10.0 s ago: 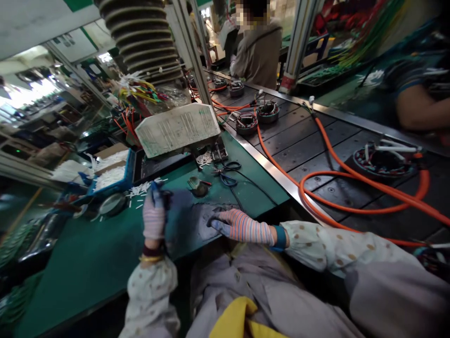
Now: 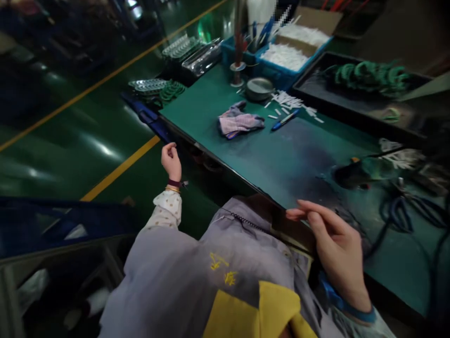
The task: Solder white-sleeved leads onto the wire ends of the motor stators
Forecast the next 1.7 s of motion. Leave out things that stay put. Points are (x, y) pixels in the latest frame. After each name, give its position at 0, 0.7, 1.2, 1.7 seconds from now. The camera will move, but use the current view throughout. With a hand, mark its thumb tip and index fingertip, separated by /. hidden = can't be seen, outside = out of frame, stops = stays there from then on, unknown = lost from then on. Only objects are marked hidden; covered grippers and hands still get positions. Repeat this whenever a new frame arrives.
dark flask with steel lid: hidden hidden (171, 154) (263, 184)
right hand: (307, 213)/(295, 204) (307, 227)/(296, 223) (292, 204)/(274, 201) (245, 218)/(264, 169)

